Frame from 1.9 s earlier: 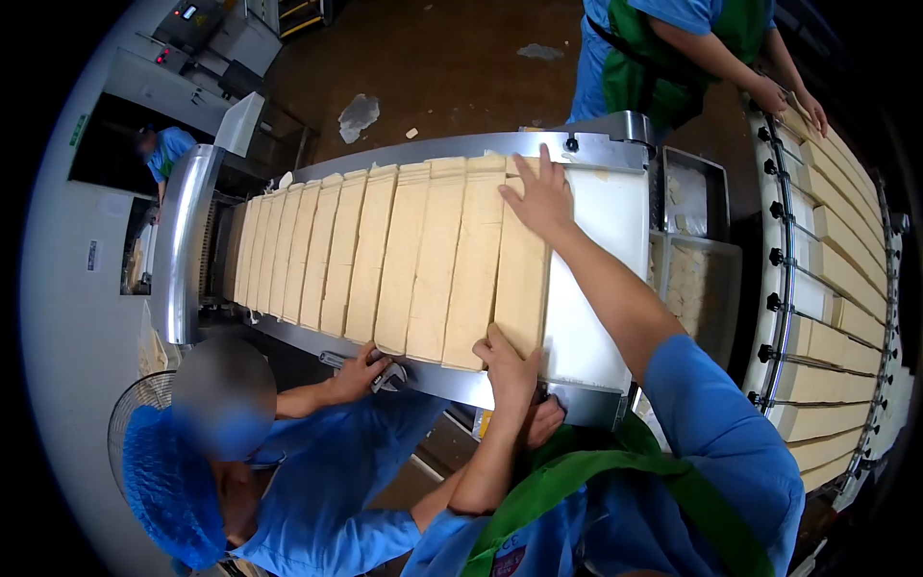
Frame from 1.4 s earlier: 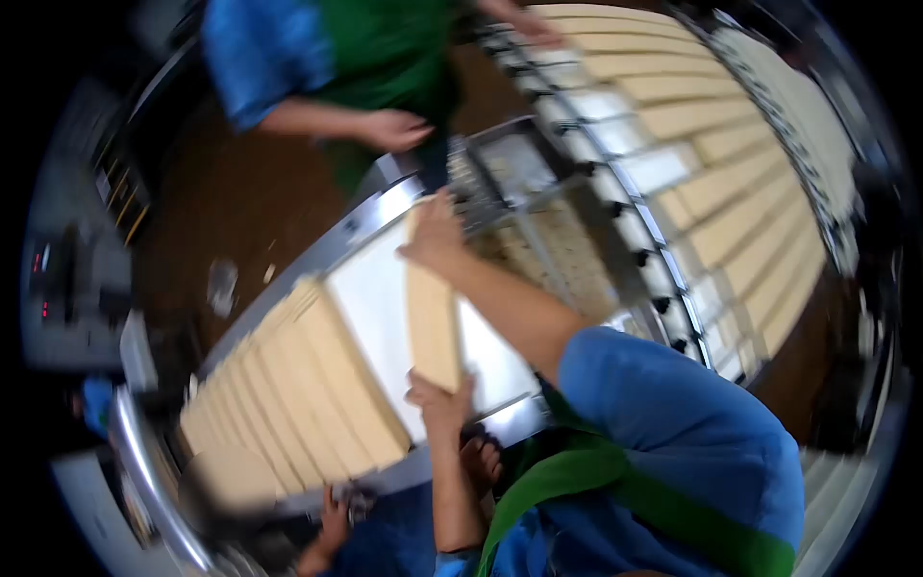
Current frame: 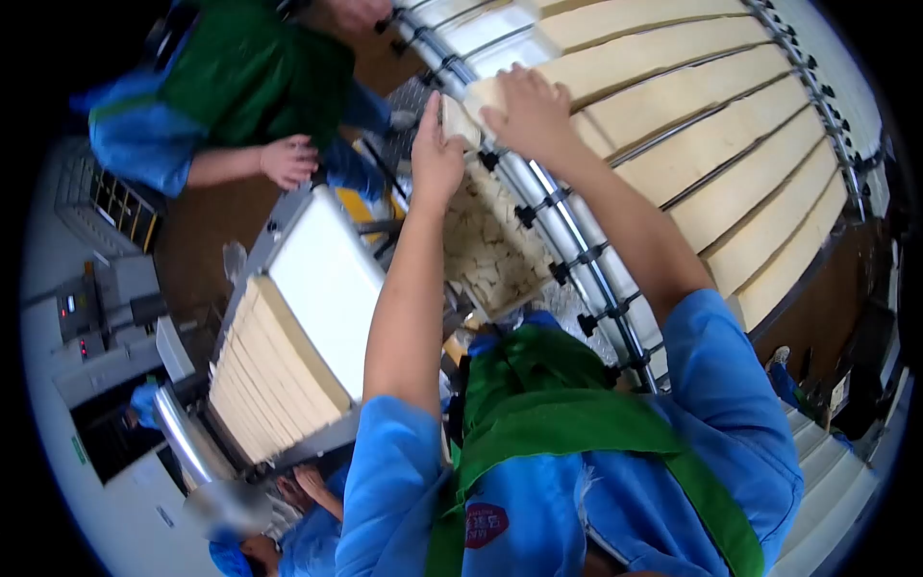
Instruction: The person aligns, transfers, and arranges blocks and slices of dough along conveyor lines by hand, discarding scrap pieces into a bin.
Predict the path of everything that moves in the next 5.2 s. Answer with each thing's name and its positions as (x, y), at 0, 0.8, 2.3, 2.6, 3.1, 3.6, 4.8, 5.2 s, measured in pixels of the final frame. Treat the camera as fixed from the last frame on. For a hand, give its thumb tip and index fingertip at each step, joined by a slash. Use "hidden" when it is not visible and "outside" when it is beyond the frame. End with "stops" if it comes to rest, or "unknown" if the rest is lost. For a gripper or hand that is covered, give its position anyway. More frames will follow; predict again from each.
long dough block: (591, 72) (615, 71) stops
pale dough slice: hidden (480, 108) (500, 90) (504, 90) (511, 85) (512, 79) hidden hidden
left hand: (458, 140)/(437, 98) (435, 316)/(422, 297) (464, 337)/(462, 334) (465, 336)/(463, 333) (466, 333)/(464, 331) (467, 333)/(467, 331) (337, 414)/(318, 420) (340, 406)/(314, 407)
right hand: (479, 113)/(498, 70) (482, 126)/(485, 100) (498, 105)/(488, 92) (502, 103)/(491, 90) (506, 101)/(498, 87) (505, 102)/(505, 81) (316, 279)/(305, 255) (270, 309)/(265, 290)

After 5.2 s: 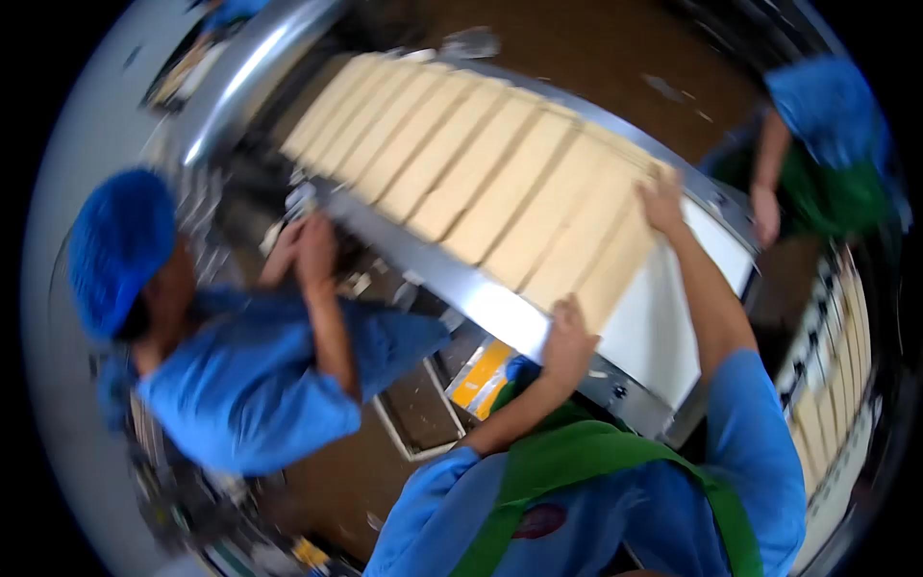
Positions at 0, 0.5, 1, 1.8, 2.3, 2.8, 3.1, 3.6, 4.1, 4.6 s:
long dough block: (620, 255) (635, 259) (747, 370) (698, 547) (714, 547) (726, 555) (732, 555) (730, 555) stops
square dough slice: hidden hidden hidden hidden hidden (748, 455) (703, 362) (689, 338) (686, 303) (731, 344)
left hand: (595, 339)/(568, 298) (605, 336)/(586, 292) (687, 378)/(701, 341) (661, 538)/(665, 553) (673, 551)/(677, 555) (751, 457)/(753, 446) (711, 366)/(702, 354) (697, 347)/(693, 335) (709, 331)/(708, 302) (750, 376)/(768, 323)
right hand: (638, 193)/(646, 179) (663, 200)/(687, 195) (773, 364)/(782, 383) (722, 548)/(716, 546) (717, 550)/(726, 549) (690, 548)/(701, 544) (690, 545)/(700, 541) (683, 546)/(691, 543) (688, 547)/(695, 544) (692, 549)/(695, 547)

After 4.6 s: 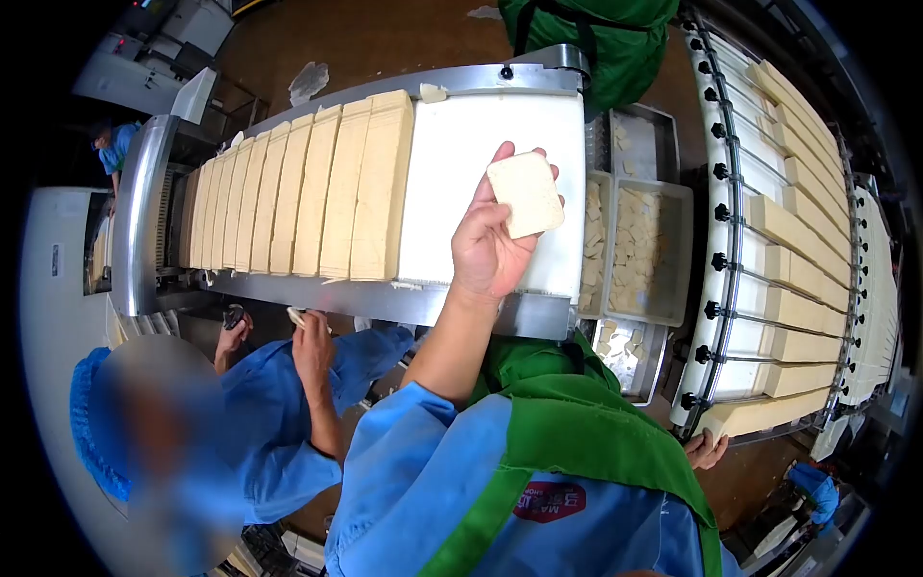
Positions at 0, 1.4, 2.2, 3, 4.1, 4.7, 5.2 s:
long dough block: (345, 189) (345, 189) (345, 189) (345, 189) (344, 187) (352, 185) (432, 179)
square dough slice: (525, 193) (407, 262) stops
left hand: (507, 212)/(507, 142) (577, 280)/(562, 235) (574, 279)/(560, 239) (528, 301)/(534, 283) (346, 253)/(318, 251) (359, 249)/(316, 240) (393, 241)/(360, 214)
right hand: (709, 435)/(714, 431) (710, 404)/(719, 403) (709, 405)/(726, 403) (719, 390)/(737, 383) (353, 243)/(340, 240) (331, 133)/(348, 102) (439, 116)/(482, 94)

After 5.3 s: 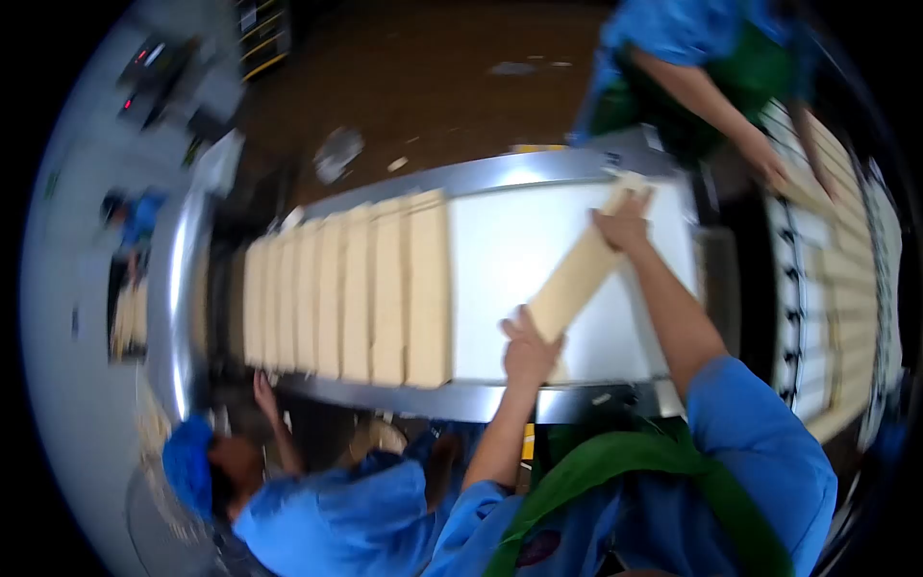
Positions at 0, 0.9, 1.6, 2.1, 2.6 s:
long dough block: (583, 270) (802, 414) (819, 406) (827, 402) (828, 402)
left hand: (560, 339)/(522, 309) (787, 448)/(807, 427) (804, 426)/(819, 410) (765, 367)/(775, 334) (735, 355)/(731, 320)
right hand: (590, 213)/(633, 188) (829, 392)/(825, 397) (836, 394)/(842, 391) (804, 422)/(808, 412) (801, 410)/(803, 407)

